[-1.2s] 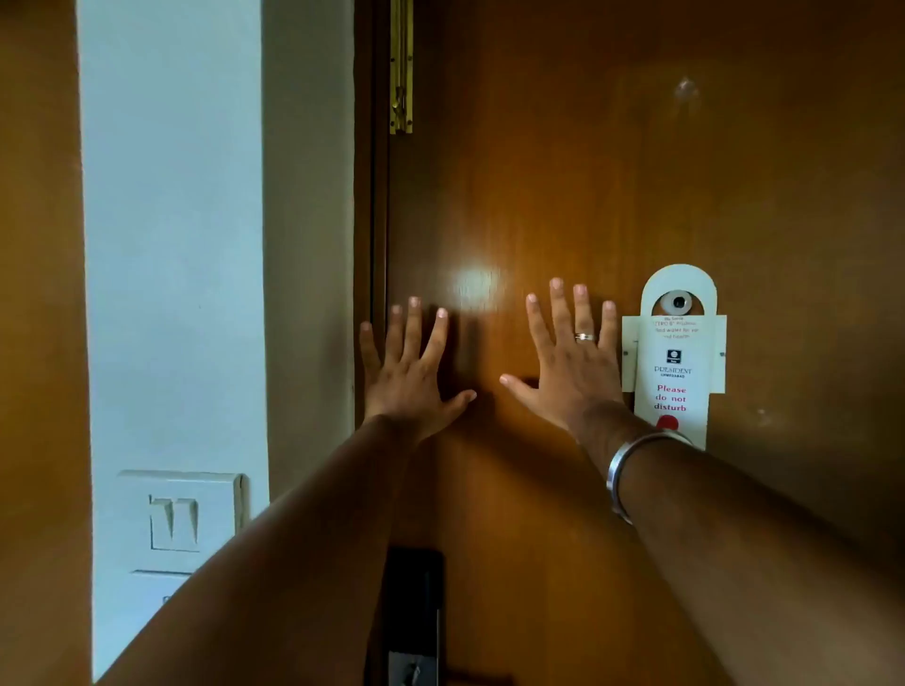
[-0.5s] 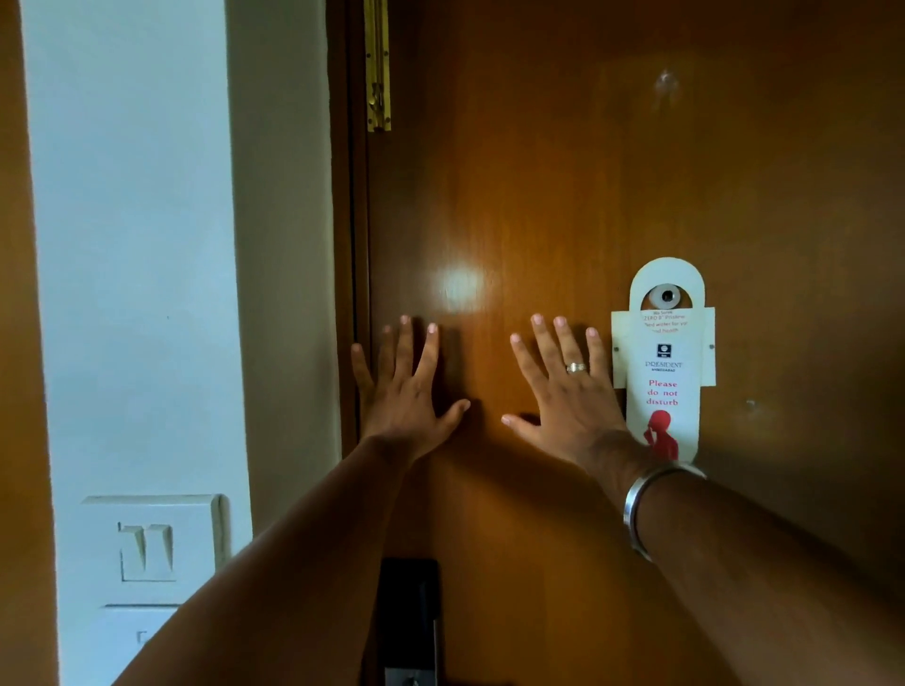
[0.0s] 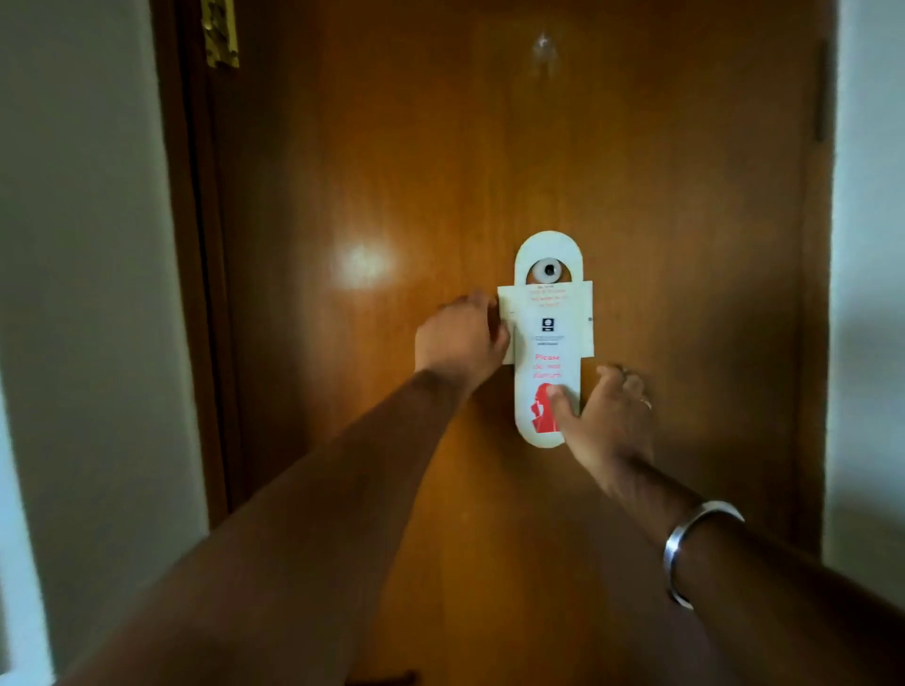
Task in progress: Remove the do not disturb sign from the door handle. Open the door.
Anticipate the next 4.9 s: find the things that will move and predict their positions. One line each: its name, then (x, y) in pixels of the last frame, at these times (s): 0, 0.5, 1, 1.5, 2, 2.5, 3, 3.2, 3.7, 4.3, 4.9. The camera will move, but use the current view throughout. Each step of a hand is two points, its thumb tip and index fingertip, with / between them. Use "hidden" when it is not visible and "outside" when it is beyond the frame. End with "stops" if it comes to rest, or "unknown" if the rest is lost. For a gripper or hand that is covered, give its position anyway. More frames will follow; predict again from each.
white do not disturb sign: (547, 339) (538, 339) (483, 389) (219, 654) outside outside outside hidden hidden hidden hidden
brown wooden door with lever handle: (537, 474) (537, 474) (537, 474) (537, 474) (392, 551) (387, 595) outside outside outside outside outside
left hand: (508, 318)/(492, 305) (515, 257)/(509, 273) (468, 425)/(471, 415) outside outside outside outside outside unknown
right hand: (548, 386)/(602, 371) (526, 380)/(564, 373) (498, 435)/(503, 437) outside/(320, 672) outside outside outside outside unknown

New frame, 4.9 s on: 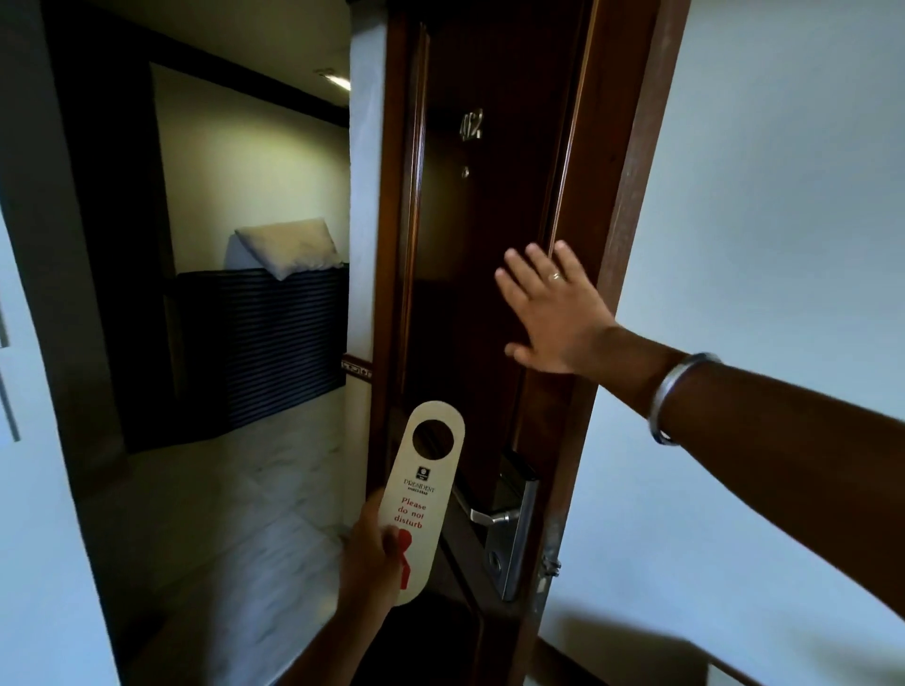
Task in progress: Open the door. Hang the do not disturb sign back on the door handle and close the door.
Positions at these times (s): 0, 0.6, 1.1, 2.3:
white do not disturb sign: (417, 498) (427, 489) (473, 499) (526, 543)
brown wooden door with lever handle: (474, 347) (479, 346) (486, 343) (496, 352)
left hand: (400, 524)/(387, 494) (435, 535)/(408, 505) (445, 537)/(440, 527) (526, 546)/(483, 505)
right hand: (504, 347)/(500, 265) (527, 376)/(519, 301) (535, 378)/(526, 305) (553, 385)/(539, 312)

